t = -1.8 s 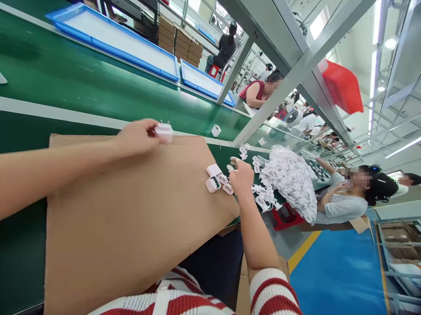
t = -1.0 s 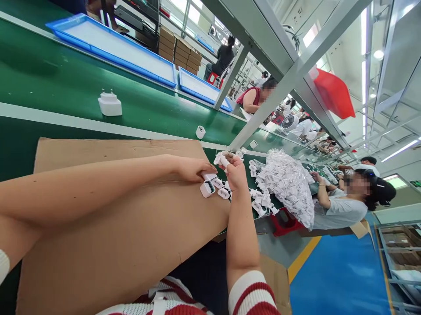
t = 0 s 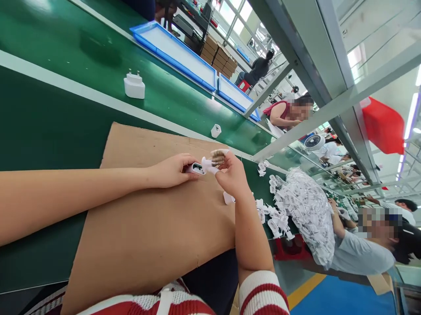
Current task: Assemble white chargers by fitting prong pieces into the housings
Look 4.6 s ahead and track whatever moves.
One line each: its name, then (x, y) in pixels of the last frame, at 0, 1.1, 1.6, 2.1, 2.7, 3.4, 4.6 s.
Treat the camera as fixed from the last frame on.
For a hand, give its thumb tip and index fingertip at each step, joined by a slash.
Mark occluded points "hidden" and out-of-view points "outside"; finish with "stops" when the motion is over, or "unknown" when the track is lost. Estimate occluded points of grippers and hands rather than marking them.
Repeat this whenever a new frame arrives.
white charger housing: (195, 169) (195, 170) (164, 104) (150, 95) (130, 82) (130, 82) hidden
white charger housing: (216, 130) (216, 130) (216, 130) (216, 130) (196, 147) (196, 174) (197, 172)
white prong piece: (208, 164) (199, 167) (163, 96) (150, 86) (129, 70) (129, 70) hidden
white prong piece: hidden hidden hidden (251, 187) (244, 173) (204, 170) (203, 168)
left hand: (201, 176)/(199, 170) (201, 177)/(195, 173) (173, 116)/(164, 108) (179, 107)/(172, 87) (203, 155)/(205, 144) (202, 180)/(197, 176) (204, 179)/(198, 173)
right hand: (211, 168)/(210, 154) (205, 171)/(195, 161) (243, 210)/(260, 202) (248, 187)/(247, 183) (239, 173)/(250, 172) (207, 176)/(198, 169) (210, 171)/(210, 157)

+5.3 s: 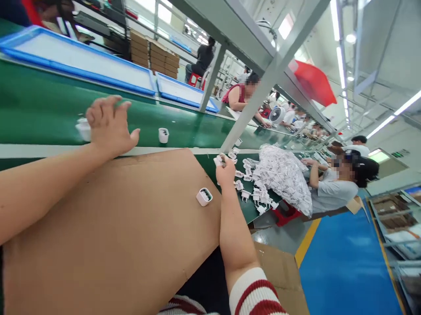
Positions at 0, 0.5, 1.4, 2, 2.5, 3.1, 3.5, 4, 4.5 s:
white charger housing: (163, 135) (159, 155) (149, 196) (147, 197) (146, 198) (135, 145) (88, 143) outside outside
white charger housing: (205, 197) (205, 197) (205, 197) (205, 197) (205, 197) (205, 197) (205, 197) (190, 196) (172, 192)
white prong piece: (120, 152) (76, 120) (76, 120) (76, 120) hidden hidden hidden hidden hidden
white prong piece: (219, 161) (223, 162) (152, 193) (150, 192) (157, 193) (135, 136) (113, 130) (76, 119) (76, 119)
white prong piece: hidden hidden hidden hidden hidden (220, 181) (214, 169) (209, 168) (186, 178)
right hand: (218, 161)/(218, 155) (219, 157)/(221, 155) (170, 192)/(162, 185) (170, 190)/(165, 185) (177, 194)/(164, 191) (218, 180)/(223, 174) (209, 170)/(217, 164) (208, 167)/(211, 158) (184, 176)/(187, 170)

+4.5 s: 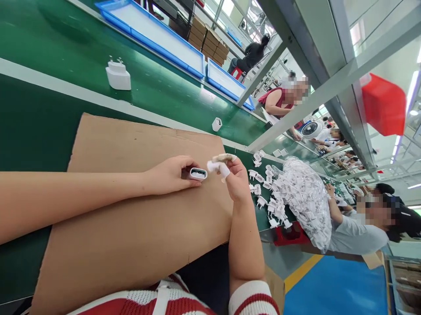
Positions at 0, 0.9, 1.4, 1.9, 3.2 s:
white charger housing: (198, 174) (194, 173) (195, 173) (195, 174) (97, 64)
white charger housing: (217, 124) (217, 124) (217, 124) (217, 124) (150, 95)
white prong piece: (214, 165) (201, 170) (201, 170) (201, 171) (96, 55)
left hand: (203, 182)/(200, 173) (200, 181)/(195, 178) (201, 180)/(191, 178) (201, 180)/(189, 180) (169, 100)/(156, 96)
right hand: (216, 163)/(219, 158) (204, 171)/(197, 164) (210, 177)/(198, 170) (209, 176)/(200, 172) (221, 154)/(223, 149)

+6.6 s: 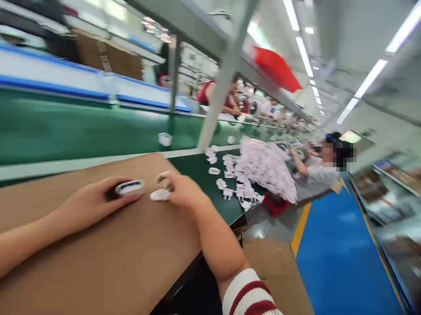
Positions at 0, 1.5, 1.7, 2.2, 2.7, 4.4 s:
white charger housing: (130, 187) (131, 191) (130, 189) (127, 191) (125, 190) outside
white charger housing: (164, 139) (164, 139) (164, 139) (164, 139) (164, 139) (28, 139)
white prong piece: (160, 194) (134, 179) (137, 183) (131, 184) (130, 183) outside
left hand: (142, 193)/(137, 185) (130, 199)/(133, 193) (130, 198)/(132, 191) (128, 197)/(125, 196) (129, 197)/(124, 195) (20, 134)/outside
right hand: (156, 198)/(153, 186) (127, 183)/(130, 176) (137, 187)/(128, 171) (130, 189)/(114, 182) (142, 188)/(113, 184) (158, 167)/(162, 166)

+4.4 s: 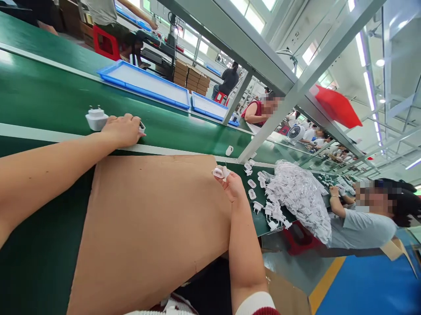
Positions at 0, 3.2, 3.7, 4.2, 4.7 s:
white charger housing: (141, 128) hidden hidden (88, 112) (88, 112)
white charger housing: (229, 151) (229, 151) (229, 151) (166, 132) (192, 160)
white prong piece: (220, 172) hidden hidden (84, 102) (84, 102)
white prong piece: hidden hidden hidden (266, 186) (216, 165)
right hand: (219, 168)/(219, 167) (275, 178)/(285, 179) (265, 194)/(267, 189) (269, 188)/(265, 186) (213, 159)/(216, 160)

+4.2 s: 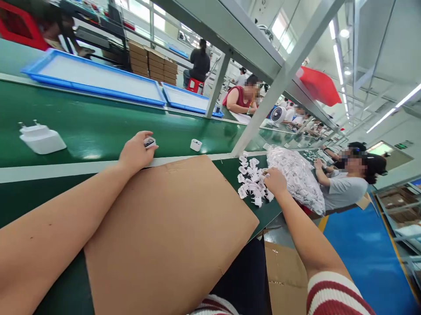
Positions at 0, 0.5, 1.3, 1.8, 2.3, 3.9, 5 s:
white charger housing: (150, 143) (187, 168) (184, 193) (183, 191) (184, 192) (137, 145) (137, 145)
white charger housing: (196, 144) (196, 144) (196, 144) (196, 144) (196, 144) (78, 139) (191, 191)
white prong piece: (264, 176) (213, 166) (196, 181) (188, 185) (187, 184) (136, 137) (136, 137)
white prong piece: hidden hidden hidden hidden hidden (238, 178) (200, 182)
left hand: (159, 144)/(153, 135) (192, 173)/(193, 166) (196, 202)/(191, 190) (190, 199)/(186, 198) (190, 200)/(186, 198) (97, 144)/(67, 135) (197, 199)/(193, 193)
right hand: (267, 178)/(263, 176) (212, 163)/(213, 162) (197, 184)/(194, 180) (196, 191)/(184, 191) (195, 189)/(193, 195) (238, 180)/(233, 175) (200, 188)/(196, 181)

